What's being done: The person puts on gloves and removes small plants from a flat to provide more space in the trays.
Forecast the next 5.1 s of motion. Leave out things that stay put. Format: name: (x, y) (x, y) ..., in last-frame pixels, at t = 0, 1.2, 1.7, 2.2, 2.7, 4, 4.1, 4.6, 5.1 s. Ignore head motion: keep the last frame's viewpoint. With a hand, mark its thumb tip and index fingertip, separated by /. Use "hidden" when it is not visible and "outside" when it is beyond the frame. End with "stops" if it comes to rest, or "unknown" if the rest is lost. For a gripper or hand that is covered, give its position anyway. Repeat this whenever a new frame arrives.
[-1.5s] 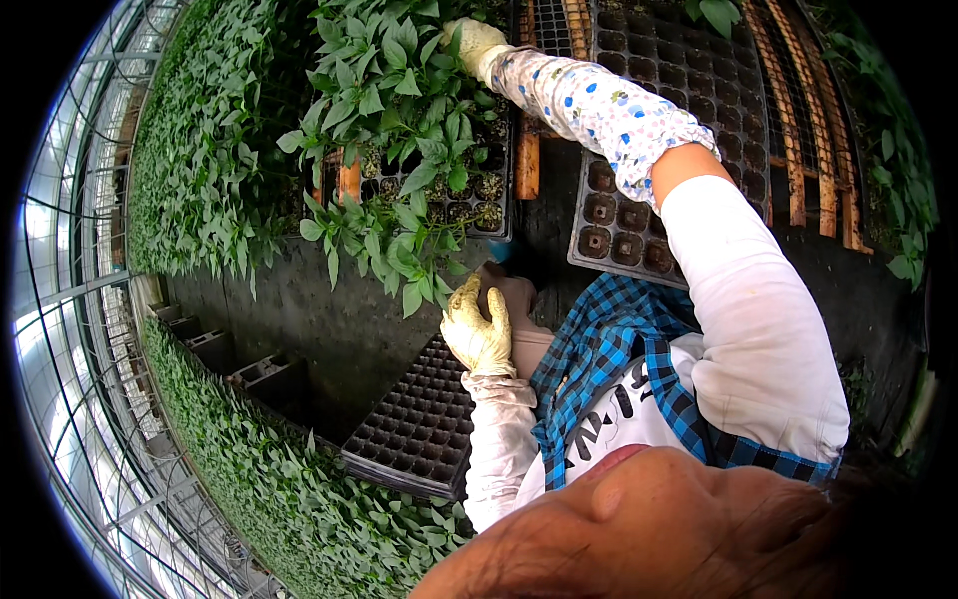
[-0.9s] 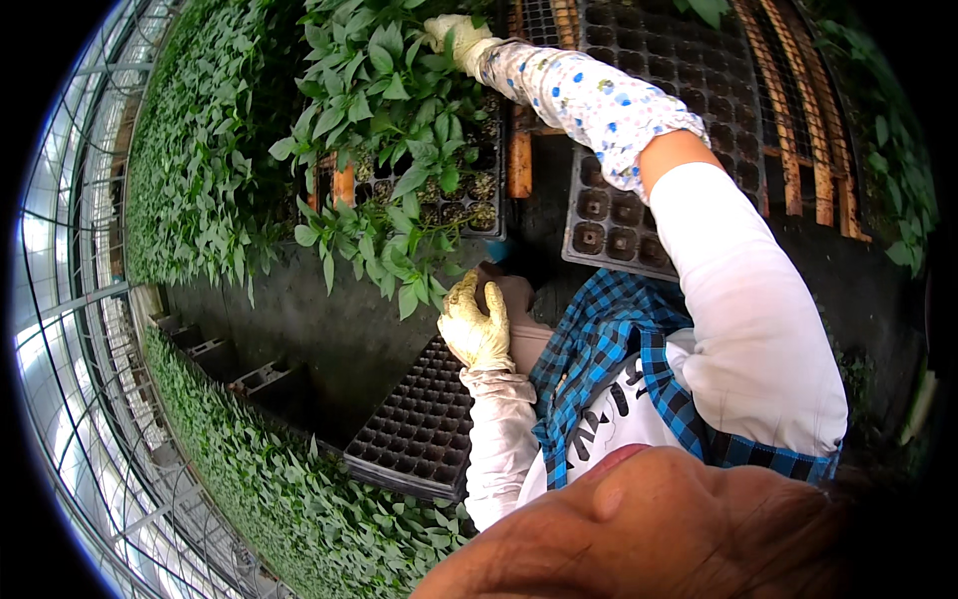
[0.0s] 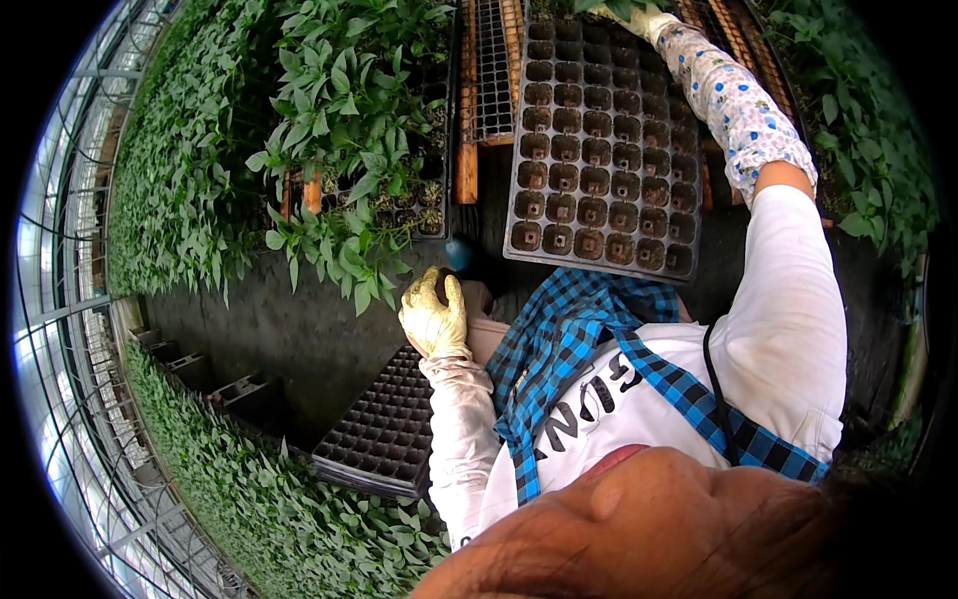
green leafy seedling: hidden hidden hidden (379, 96) (355, 88) (641, 11) (629, 9) outside hidden
right hand: (598, 13)/(604, 2) (610, 12)/outside (436, 62)/(430, 57) (418, 104)/(405, 99) (398, 113)/(385, 105) (644, 30)/(642, 19) (644, 31)/(645, 22) (639, 22)/(640, 4) (522, 53)/(519, 15)

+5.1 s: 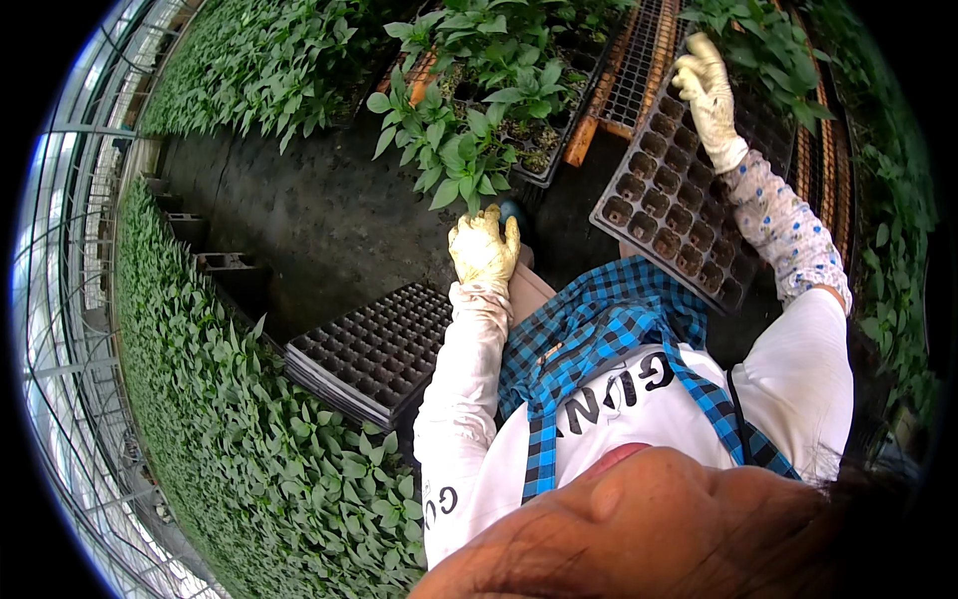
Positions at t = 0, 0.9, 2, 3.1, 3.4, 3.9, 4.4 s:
green leafy seedling: hidden (489, 21) (679, 23) (687, 54) (690, 53) (715, 15) hidden
right hand: (678, 68)/(687, 39) (514, 12)/(513, 25) (659, 25)/(659, 34) (690, 66)/(687, 60) (695, 70)/(699, 58) (706, 71)/(717, 60) (682, 80)/(680, 59)

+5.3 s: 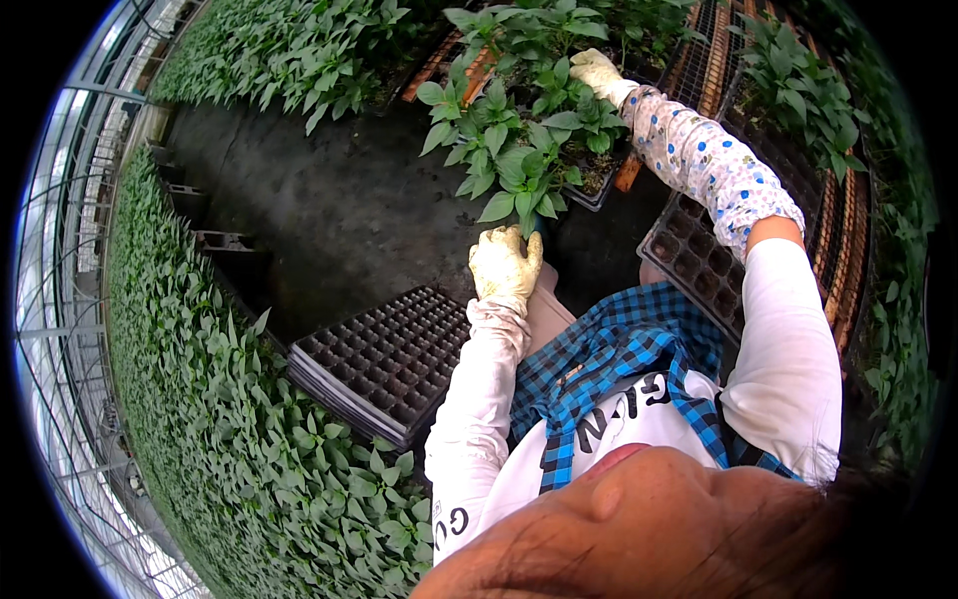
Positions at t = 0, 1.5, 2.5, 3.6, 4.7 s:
green leafy seedling: hidden (573, 12) (801, 124) (803, 143) hidden
right hand: (568, 78)/(567, 69) (583, 19)/(590, 26) (791, 131)/(790, 136) (793, 154)/(793, 143) (777, 163)/(776, 138)

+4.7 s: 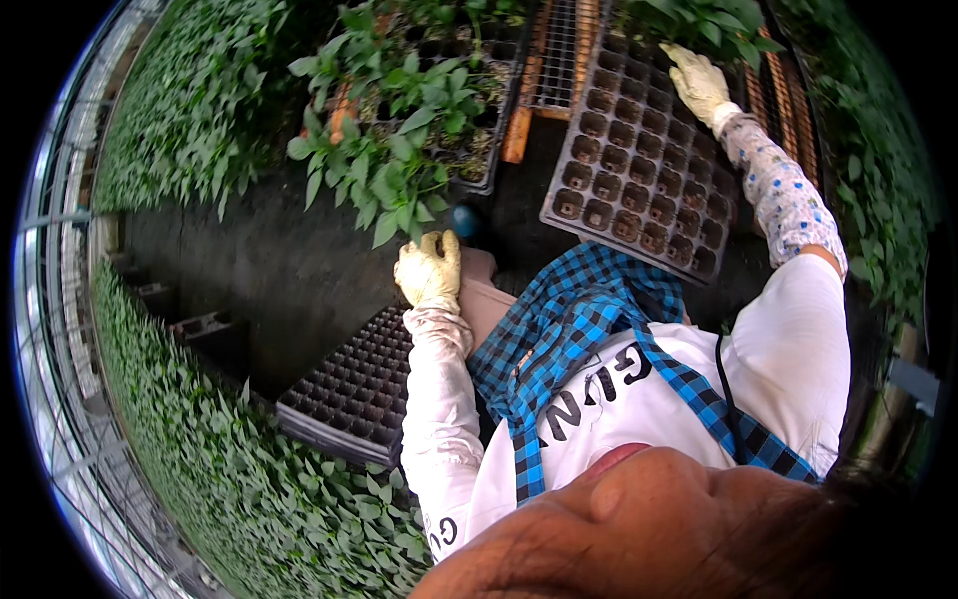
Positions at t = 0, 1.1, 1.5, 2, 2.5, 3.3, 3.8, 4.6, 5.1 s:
green leafy seedling: hidden (368, 55) (373, 55) (358, 56) (557, 4) (733, 60) (714, 44) hidden hidden
left hand: (450, 234)/(438, 238) (450, 243)/(438, 249) (458, 234)/(447, 247) (446, 246)/(436, 263) (450, 238)/(440, 247) (447, 235)/(433, 240) (445, 244)/(435, 246) stops
right hand: (673, 68)/(663, 43) (402, 41)/(393, 40) (394, 75)/(383, 62) (373, 78)/(374, 69) (550, 21)/(539, 25) (721, 79)/(721, 76) (704, 74)/(705, 61) (472, 28)/(471, 26) (409, 34)/(418, 30)

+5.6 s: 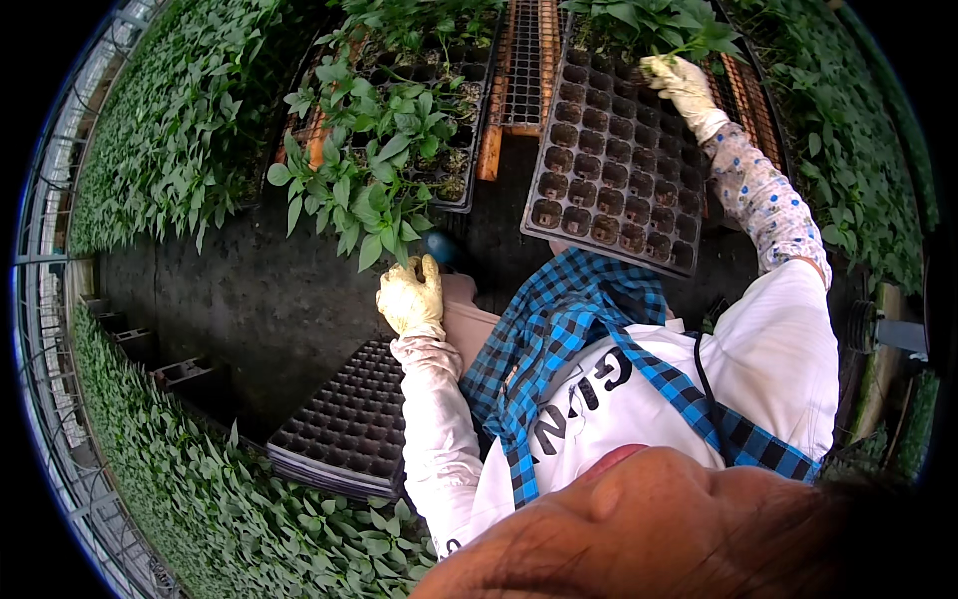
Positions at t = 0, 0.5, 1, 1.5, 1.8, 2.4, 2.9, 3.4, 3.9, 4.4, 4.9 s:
black flat of leafy seedlings: (407, 102) (407, 102) (407, 102) (401, 123) (395, 122) (410, 109) stops
green leafy seedling: hidden hidden hidden hidden hidden (313, 183) (317, 177) (327, 176) (464, 16) (548, 32) (589, 26)
left hand: (430, 258)/(421, 264) (420, 267)/(411, 272) (426, 257)/(409, 250) (446, 188)/(421, 197) (426, 188)/(398, 199) (446, 269)/(435, 266) (444, 270)/(436, 269) (448, 261)/(439, 260) (444, 264)/(436, 265) (432, 277)/(422, 280) (449, 259)/(440, 261)
right hand: (652, 60)/(643, 61) (648, 65)/(660, 62) (648, 82)/(659, 67) (628, 148)/(629, 118) (629, 146)/(628, 118) (330, 111)/(317, 124) (355, 170)/(345, 165) (349, 167)/(345, 162) (458, 66)/(450, 59) (546, 48)/(548, 49) (589, 52)/(593, 52)

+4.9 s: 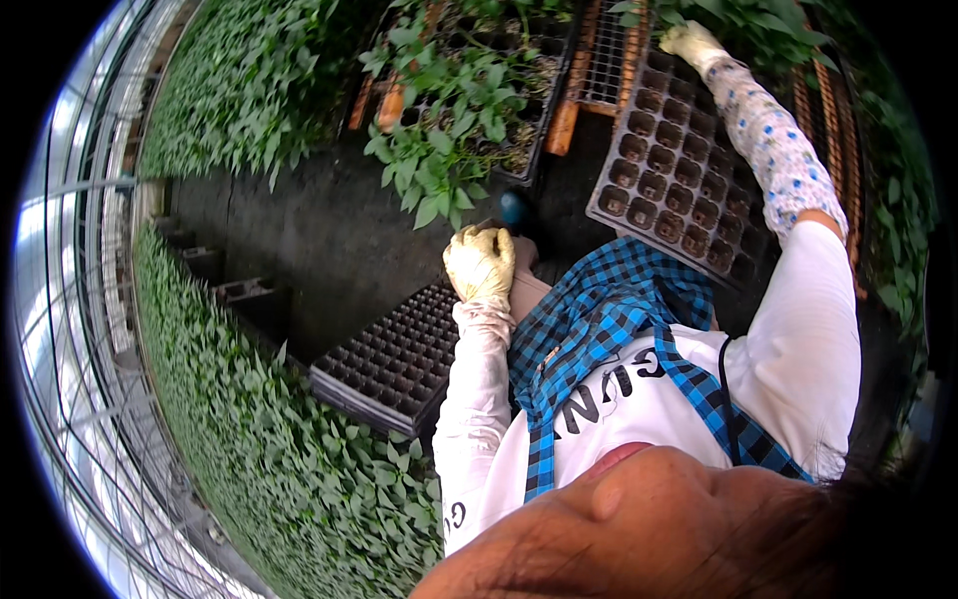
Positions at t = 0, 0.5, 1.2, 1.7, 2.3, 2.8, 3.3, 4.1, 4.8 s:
black flat of leafy seedlings: (486, 87) (486, 87) (486, 87) (486, 87) (486, 87) (486, 87) (486, 87) (460, 83) (454, 75)
green leafy seedling: (659, 15) (638, 9) (649, 13) stops
green leafy seedling: hidden hidden hidden outside (633, 11) (776, 68) (769, 72) (762, 38) (777, 50)
left hand: (505, 232)/(496, 232) (498, 239)/(491, 237) (498, 241)/(490, 241) (496, 243)/(489, 248) (498, 239)/(487, 241) (498, 238)/(487, 239) (499, 238)/(487, 240) (480, 161)/(469, 157) (370, 175)/(362, 167)
right hand: (662, 41)/(665, 41) (636, 39)/(644, 36) (638, 65)/(642, 55) (524, 11)/(526, 4) (579, 46)/(579, 43) (762, 92)/(765, 87) (751, 99)/(758, 98) (747, 103)/(749, 82) (749, 124)/(752, 117)

